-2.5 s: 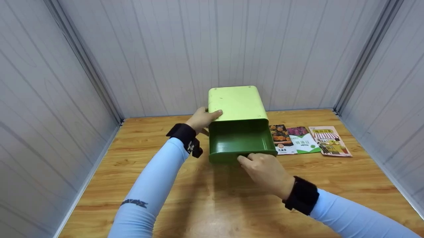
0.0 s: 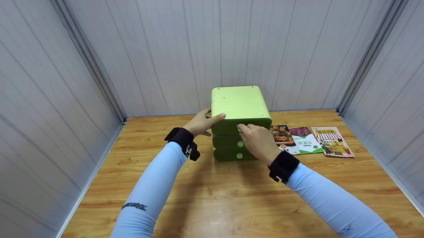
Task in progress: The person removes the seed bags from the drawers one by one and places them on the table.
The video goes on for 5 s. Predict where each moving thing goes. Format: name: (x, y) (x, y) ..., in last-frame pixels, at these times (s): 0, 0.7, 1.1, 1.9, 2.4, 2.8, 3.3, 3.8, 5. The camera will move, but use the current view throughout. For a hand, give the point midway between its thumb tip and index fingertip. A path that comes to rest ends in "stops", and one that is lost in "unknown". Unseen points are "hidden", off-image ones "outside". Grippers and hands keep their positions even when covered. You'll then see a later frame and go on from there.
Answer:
green middle drawer: (233, 142) (235, 142) (235, 143) (238, 151) (239, 163) (240, 169) (240, 170) stops
left hand: (215, 110) (220, 116) (220, 115) (220, 115) (219, 115) (219, 115) (219, 116) (218, 119) (226, 140)
right hand: (237, 129) (240, 146) (240, 146) (242, 158) (242, 171) (243, 178) (243, 181) (244, 178) (242, 145)

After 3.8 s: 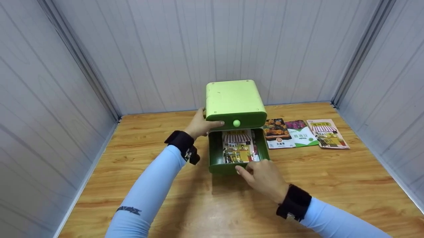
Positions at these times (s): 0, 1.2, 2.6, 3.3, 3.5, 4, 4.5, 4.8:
left hand: (213, 114) (221, 135) (225, 141) (218, 133) (219, 134) (224, 140) stops
right hand: (240, 172) (238, 139) (243, 143) (242, 142) (243, 142) (247, 143) stops

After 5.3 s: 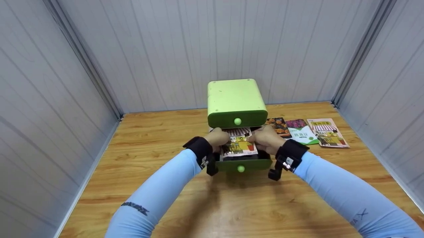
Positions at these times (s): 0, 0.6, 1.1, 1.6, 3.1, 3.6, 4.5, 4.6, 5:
pink seed packet with striped awning picture: (239, 142) (234, 150) (231, 154) (223, 142) (189, 127) (193, 128) (195, 130) stops
left hand: (224, 135) (225, 143) (221, 149) (212, 135) (179, 127) (182, 127) (184, 134) stops
right hand: (250, 138) (245, 151) (241, 157) (237, 148) (240, 162) stops

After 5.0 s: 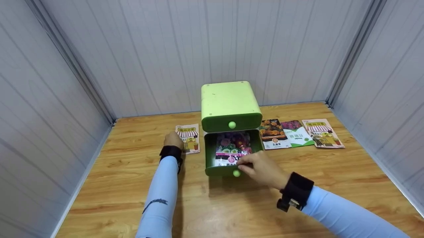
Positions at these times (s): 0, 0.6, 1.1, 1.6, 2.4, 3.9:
left hand: (178, 142) (178, 143) (178, 131) (190, 128) (222, 145) (220, 146)
right hand: (235, 166) (235, 166) (235, 165) (239, 151) (240, 146) (242, 147)

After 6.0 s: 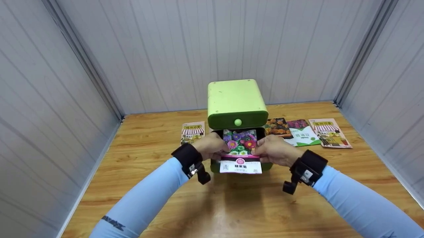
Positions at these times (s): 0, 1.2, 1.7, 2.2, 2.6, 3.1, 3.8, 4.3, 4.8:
seed packet with purple and pink daisies: hidden (199, 138) (176, 129) (171, 127) (169, 130) (168, 133) (172, 136) (172, 138) (169, 140)

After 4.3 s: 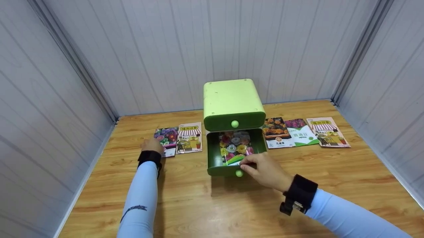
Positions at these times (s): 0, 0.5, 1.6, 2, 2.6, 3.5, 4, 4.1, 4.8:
left hand: (158, 147) (162, 141) (209, 139) (220, 143) (225, 145) (221, 139) (218, 136) (217, 137) (223, 139)
right hand: (238, 166) (239, 166) (242, 147) (242, 150) (241, 150) (241, 152) (239, 144) (239, 143) (246, 145)

